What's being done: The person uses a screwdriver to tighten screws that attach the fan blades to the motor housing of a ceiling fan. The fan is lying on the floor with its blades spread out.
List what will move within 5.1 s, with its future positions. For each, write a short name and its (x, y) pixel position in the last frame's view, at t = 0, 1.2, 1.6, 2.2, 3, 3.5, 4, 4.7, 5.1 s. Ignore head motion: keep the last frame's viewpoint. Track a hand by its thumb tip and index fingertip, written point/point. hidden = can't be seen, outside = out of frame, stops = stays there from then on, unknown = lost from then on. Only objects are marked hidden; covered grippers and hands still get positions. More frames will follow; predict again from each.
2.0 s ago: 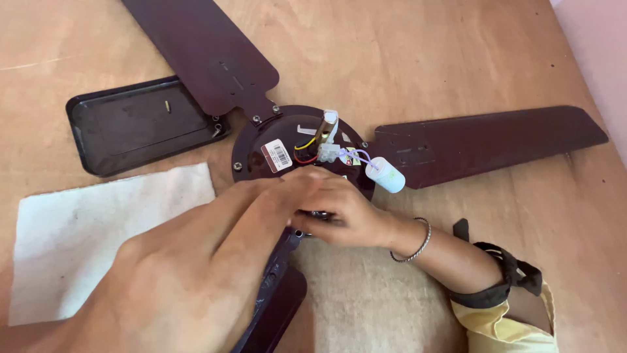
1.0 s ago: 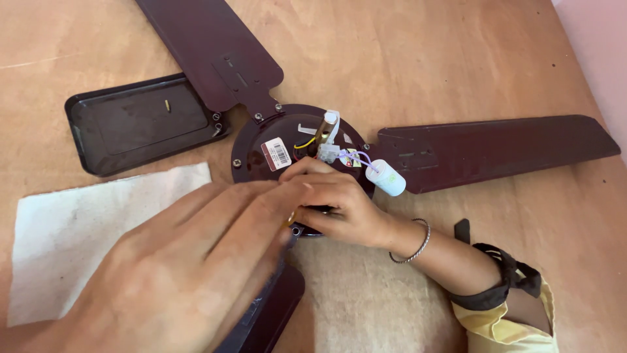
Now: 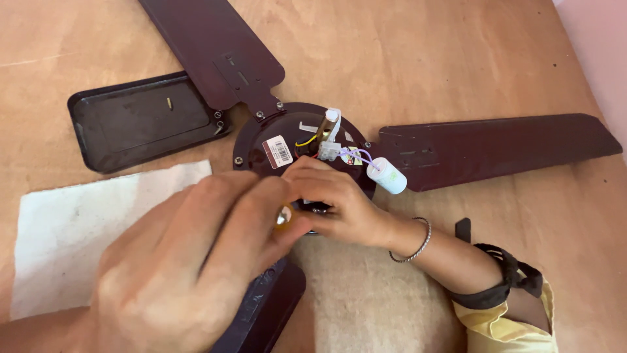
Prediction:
yellow-handled screwdriver: (283, 218) (275, 206) (268, 204) (277, 202) (302, 225) (298, 223) (294, 222) (276, 228) (280, 248)
left hand: (290, 218)/(271, 174) (266, 226)/(287, 157) (283, 218)/(274, 172) (301, 228)/(280, 182) (263, 255)/(308, 187) (287, 222)/(293, 167) (305, 266)/(339, 200) (285, 248)/(283, 213) (278, 246)/(304, 224)
right hand: (296, 221)/(284, 198) (287, 220)/(280, 205) (290, 219)/(282, 200) (290, 230)/(291, 205) (295, 224)/(287, 198) (294, 225)/(288, 204) (305, 232)/(293, 208) (295, 234)/(297, 218) (308, 234)/(304, 225)

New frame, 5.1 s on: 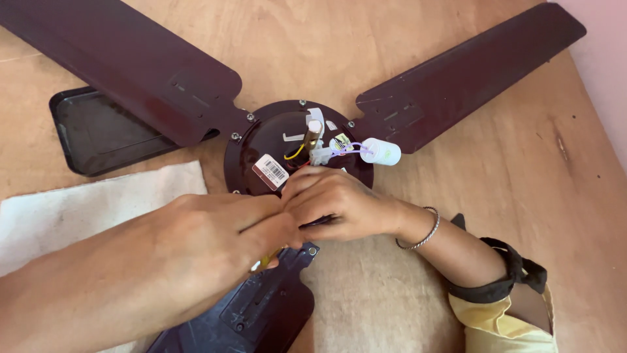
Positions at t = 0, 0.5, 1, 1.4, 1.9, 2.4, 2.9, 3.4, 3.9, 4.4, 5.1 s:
yellow-handled screwdriver: (265, 261) (275, 272) (281, 258) (285, 247) (291, 234) hidden hidden hidden hidden hidden hidden
maroon three-blade ceiling fan: (299, 164) (299, 164) (299, 163) (301, 163) (300, 165) (299, 163) (298, 165) (300, 162) (298, 167) (287, 175) (291, 176)
left hand: (262, 259)/(289, 235) (250, 275)/(304, 249) (281, 253)/(303, 214) (281, 263)/(311, 236) (281, 271)/(299, 240) (259, 282)/(279, 232) (276, 314)/(279, 282) (299, 305)/(292, 267) (255, 261)/(253, 241) (202, 286)/(190, 266) (233, 242)/(226, 250)
right hand: (298, 238)/(293, 229) (300, 240)/(298, 226) (300, 239)/(297, 220) (302, 240)/(301, 225) (298, 237)/(303, 219) (318, 231)/(301, 225) (319, 207)/(300, 215) (325, 203)/(306, 213) (292, 226)/(289, 221) (288, 225)/(261, 226) (290, 221)/(267, 218)

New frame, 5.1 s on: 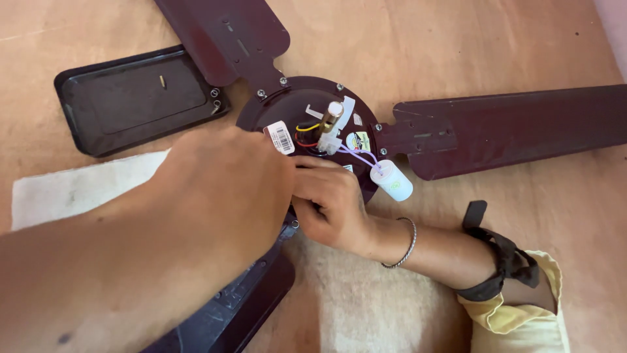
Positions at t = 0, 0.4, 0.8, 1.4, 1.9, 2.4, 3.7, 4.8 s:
yellow-handled screwdriver: hidden hidden hidden hidden (238, 258) (208, 240) (231, 216) (288, 244)
left hand: (248, 208)/(241, 216) (277, 248)/(285, 237) (242, 233)/(260, 224) (253, 258)/(237, 230) (238, 284)/(220, 271) (205, 255)/(210, 208) (253, 229)/(233, 194) (262, 243)/(301, 230)
right hand: (304, 193)/(282, 188) (282, 219)/(280, 193) (297, 197)/(271, 208) (284, 218)/(265, 214) (288, 222)/(255, 223) (310, 204)/(263, 190) (293, 207)/(268, 199) (292, 230)/(280, 197)

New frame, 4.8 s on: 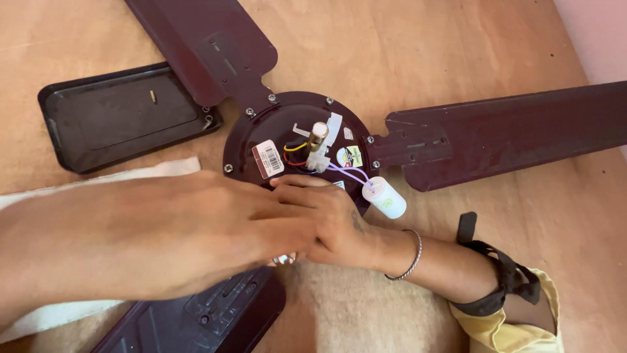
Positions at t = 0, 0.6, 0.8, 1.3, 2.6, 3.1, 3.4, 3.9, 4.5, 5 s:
yellow-handled screwdriver: (282, 258) (295, 247) (243, 273) (179, 262) (169, 206) (173, 117) (177, 122) (179, 126) (249, 262) (252, 251)
black rectangular tray: (127, 117) (127, 117) (127, 117) (127, 117) (127, 117) (113, 113) (119, 109) (120, 108) (130, 109) (130, 109)
left hand: (255, 258)/(295, 243) (283, 268)/(296, 244) (226, 287)/(241, 249) (232, 270)/(197, 242) (229, 225)/(184, 188) (191, 142)/(197, 119) (189, 144)/(194, 124) (205, 144)/(194, 109) (256, 262)/(279, 236) (262, 258)/(277, 237)
right hand: (284, 244)/(271, 211) (285, 232)/(272, 205) (292, 213)/(252, 212) (295, 212)/(252, 206) (289, 232)/(290, 236) (283, 246)/(284, 233) (279, 242)/(291, 233) (282, 240)/(288, 235) (296, 228)/(314, 218) (284, 247)/(298, 216)

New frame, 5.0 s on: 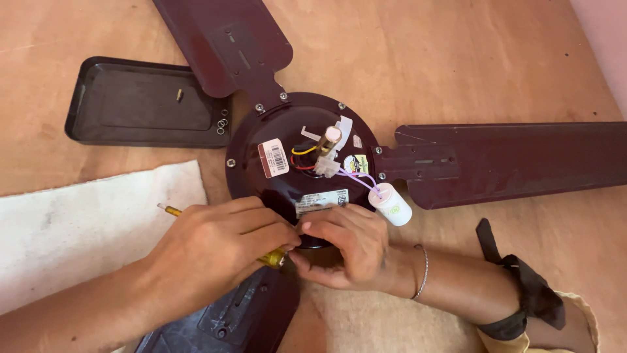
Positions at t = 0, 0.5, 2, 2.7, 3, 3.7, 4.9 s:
yellow-handled screwdriver: (263, 255) (258, 259) (282, 274) (301, 293) hidden hidden (303, 273)
left hand: (273, 262)/(289, 241) (267, 261)/(289, 246) (309, 261)/(302, 236) (303, 288)/(311, 241) (280, 282)/(314, 217) (310, 282)/(321, 257) (327, 315)/(322, 292)
right hand: (294, 251)/(311, 221) (298, 252)/(305, 218) (303, 248)/(299, 223) (308, 244)/(294, 219) (310, 243)/(303, 217) (306, 250)/(301, 217) (300, 243)/(291, 233)

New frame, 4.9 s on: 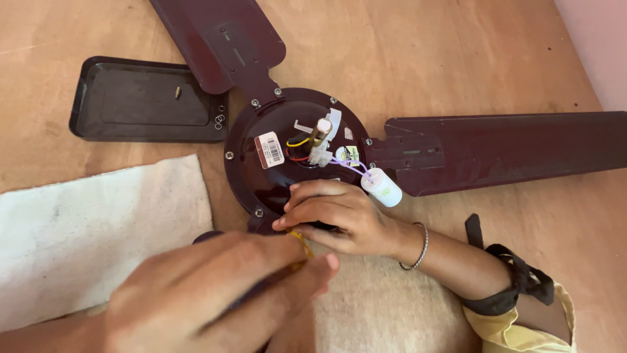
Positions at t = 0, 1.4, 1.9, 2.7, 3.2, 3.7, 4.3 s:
left hand: (325, 286)/(319, 264) (305, 288)/(324, 255) (307, 271)/(309, 241) (297, 282)/(326, 237) (301, 275)/(326, 223) (299, 286)/(321, 239) (297, 305)/(323, 244)
right hand: (298, 229)/(289, 219) (301, 238)/(294, 221) (303, 236)/(298, 224) (304, 245)/(291, 224) (304, 248)/(303, 227) (298, 250)/(291, 218) (300, 246)/(293, 217)

